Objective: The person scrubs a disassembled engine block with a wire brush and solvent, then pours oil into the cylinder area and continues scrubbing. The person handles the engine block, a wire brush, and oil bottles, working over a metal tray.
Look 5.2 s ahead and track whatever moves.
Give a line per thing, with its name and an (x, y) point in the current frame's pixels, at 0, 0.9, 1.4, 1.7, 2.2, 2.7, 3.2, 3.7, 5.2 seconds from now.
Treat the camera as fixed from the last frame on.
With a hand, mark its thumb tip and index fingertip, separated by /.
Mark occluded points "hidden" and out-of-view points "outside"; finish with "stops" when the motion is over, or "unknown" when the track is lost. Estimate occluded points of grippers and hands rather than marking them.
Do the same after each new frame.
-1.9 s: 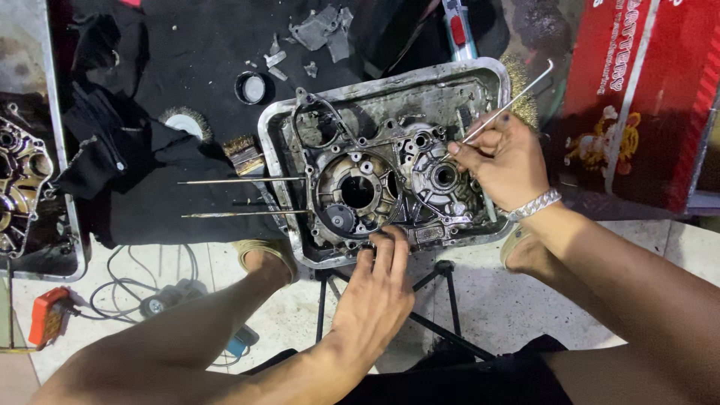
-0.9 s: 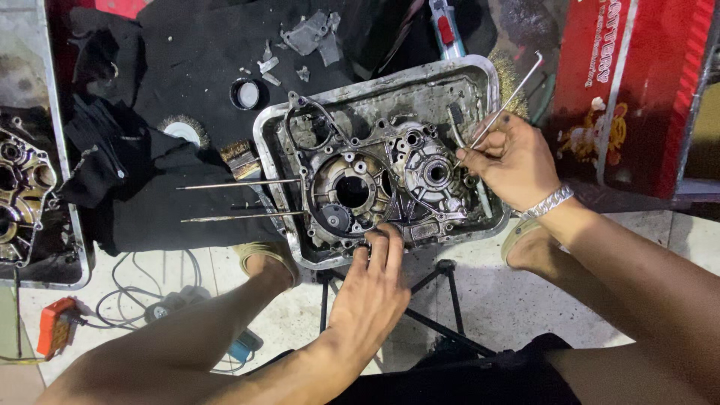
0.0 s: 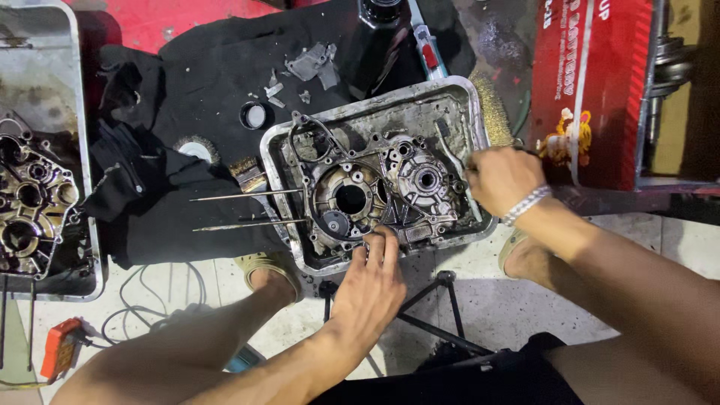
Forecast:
engine crankcase half with long studs: (377, 194) (395, 203) (395, 203) (395, 203) (395, 203) (395, 203) (395, 203) (395, 203) (384, 195)
white toothbrush: (457, 169) (489, 210) (519, 187) (547, 188) (548, 195) (546, 191) (533, 197) (513, 184) (526, 205)
black oil bottle with red label: (375, 47) (375, 47) (371, 24) (379, 20) (355, 243) (347, 241) (347, 242) (204, 87) (195, 55)
left hand: (372, 289)/(365, 283) (390, 231)/(381, 208) (375, 70)/(330, 29) (336, 78)/(291, 0) (331, 239)/(293, 219) (323, 252)/(294, 232) (320, 256)/(300, 231) (217, 130)/(169, 85) (303, 196)/(272, 162)
right hand: (468, 176)/(472, 168) (477, 196)/(483, 183) (489, 192)/(487, 174) (497, 190)/(496, 174) (495, 184)/(497, 166) (490, 184)/(495, 167) (486, 184)/(492, 168) (478, 184)/(486, 172) (470, 177)/(471, 174)

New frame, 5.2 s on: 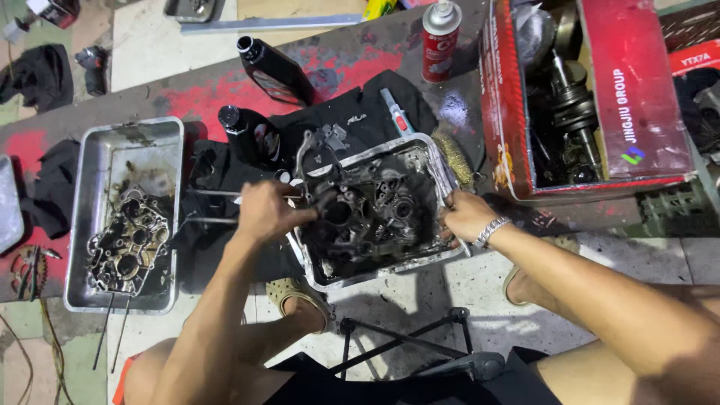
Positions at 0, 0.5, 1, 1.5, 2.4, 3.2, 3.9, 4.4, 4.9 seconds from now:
engine crankcase half with long studs: (360, 211) (367, 191) (355, 189) (349, 186) (353, 187) (358, 191) (355, 190) (353, 189) (336, 200)
white toothbrush: (446, 205) (441, 214) (397, 203) (389, 196) (401, 198) (400, 193) (394, 194) (396, 193) (460, 163)
left hand: (312, 219)/(295, 199) (330, 223)/(303, 204) (324, 216)/(292, 198) (323, 209)/(287, 199) (323, 210)/(286, 200) (328, 210)/(288, 200) (331, 207)/(290, 199) (329, 206)/(287, 199) (316, 231)/(283, 223)
right hand: (441, 210)/(446, 210) (438, 220)/(441, 221) (399, 224)/(402, 220) (392, 213)/(393, 203) (419, 216)/(416, 208) (410, 215)/(414, 209) (396, 206)/(396, 202) (408, 216)/(408, 206) (463, 184)/(470, 179)

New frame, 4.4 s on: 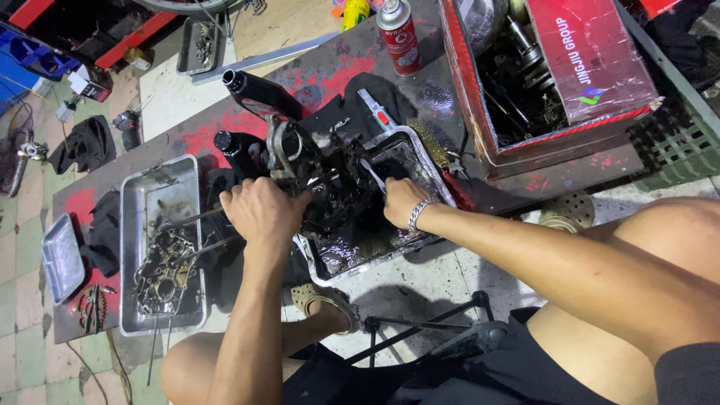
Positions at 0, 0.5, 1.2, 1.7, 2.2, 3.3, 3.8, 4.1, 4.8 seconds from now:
engine crankcase half with long studs: (319, 174) (311, 189) (314, 190) (313, 183) (316, 185) (304, 182) (310, 186) (303, 190) (342, 207)
white toothbrush: (378, 181) (434, 143) hidden hidden hidden hidden hidden hidden hidden
black oil bottle with red label: (241, 154) (241, 148) (241, 142) (241, 152) (256, 138) (413, 208) (407, 211) (392, 205) (311, 98)
left hand: (308, 198)/(269, 197) (300, 222)/(270, 220) (313, 232)/(286, 226) (312, 234)/(288, 230) (313, 236)/(291, 229) (306, 222)/(275, 223) (309, 229)/(280, 228) (296, 223)/(269, 222) (313, 236)/(304, 243)
right hand: (392, 201)/(393, 192) (439, 162)/(446, 157) (250, 157)/(252, 118) (253, 161)/(247, 143) (278, 148)/(289, 124) (405, 213)/(426, 183) (395, 214)/(417, 182) (390, 204)/(408, 161) (325, 112)/(335, 71)

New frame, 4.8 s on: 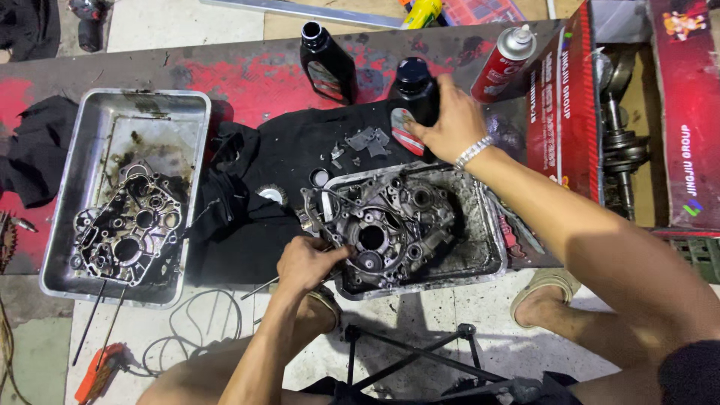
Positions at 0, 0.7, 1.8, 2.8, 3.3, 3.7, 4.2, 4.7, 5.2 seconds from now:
white toothbrush: hidden (517, 226) (514, 222) (412, 219) (403, 216) (405, 216) (402, 224) (419, 206) (434, 206)
black oil bottle with red label: (414, 110) (416, 82) (415, 113) stops
left hand: (348, 252)/(327, 252) (347, 258)/(330, 264) (348, 249)/(319, 249) (404, 271)/(360, 204) (396, 262)/(358, 200) (397, 262)/(361, 200) (393, 263)/(362, 204) (408, 274)/(361, 206) (406, 269)/(360, 205)
right hand: (409, 124)/(438, 86) (419, 102)/(442, 63) (534, 253)/(533, 238) (425, 258)/(423, 228) (405, 259)/(415, 227) (408, 260)/(418, 228) (405, 263)/(413, 233) (438, 227)/(427, 209) (458, 233)/(447, 213)

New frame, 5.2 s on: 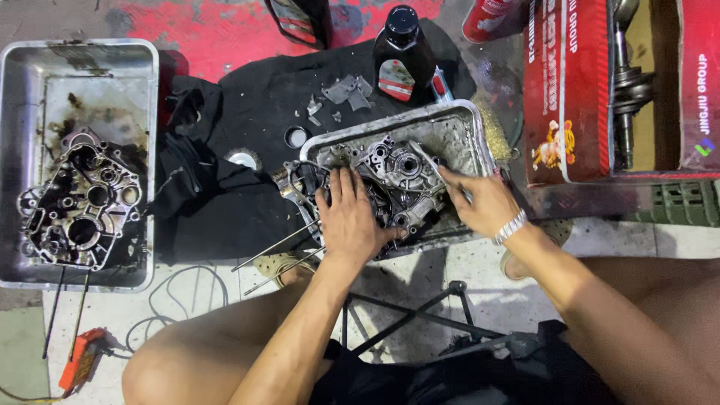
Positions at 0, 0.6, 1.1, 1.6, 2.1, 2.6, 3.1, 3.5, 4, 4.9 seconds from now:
engine crankcase half with long studs: (377, 194) (377, 194) (378, 197) (380, 194) (384, 198) (390, 203) (388, 207) (384, 195) (382, 183) (382, 189)
white toothbrush: (432, 165) (439, 180) (438, 211) (431, 210) (440, 245) (455, 238) (466, 228) (466, 229) (461, 226) (440, 225)
left hand: (403, 235)/(349, 169) (405, 237)/(351, 169) (405, 241)/(352, 167) (407, 238)/(353, 167) (385, 253)/(357, 158) (361, 257)/(378, 168) (380, 257)/(349, 164) (336, 197)/(323, 176) (292, 180)/(288, 170) (286, 167)/(293, 177)
right hand: (456, 193)/(443, 172) (444, 219)/(446, 193) (455, 247)/(445, 221) (446, 237)/(438, 214) (447, 276)/(446, 248) (462, 266)/(460, 240) (469, 260)/(475, 237) (471, 260)/(473, 238) (465, 259)/(466, 237) (440, 239)/(435, 234)

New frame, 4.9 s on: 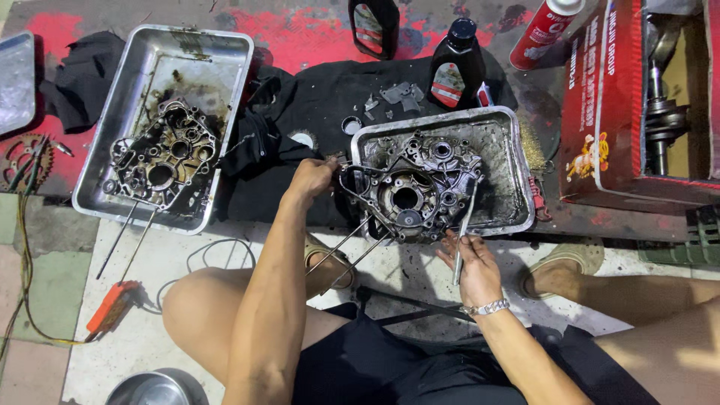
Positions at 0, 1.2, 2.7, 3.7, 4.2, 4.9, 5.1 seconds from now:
white toothbrush: (465, 227) (447, 130) (470, 180) (470, 174) (459, 171) (474, 188) (471, 182)
left hand: (337, 158)/(339, 170) (419, 252)/(419, 257) (455, 225)/(413, 160) (456, 234)/(413, 159) stops
right hand: (464, 240)/(459, 235) (456, 144)/(454, 146) (493, 196)/(484, 182) (500, 189)/(482, 171) (485, 195)/(473, 175) (500, 203)/(488, 187) (497, 200)/(486, 183)

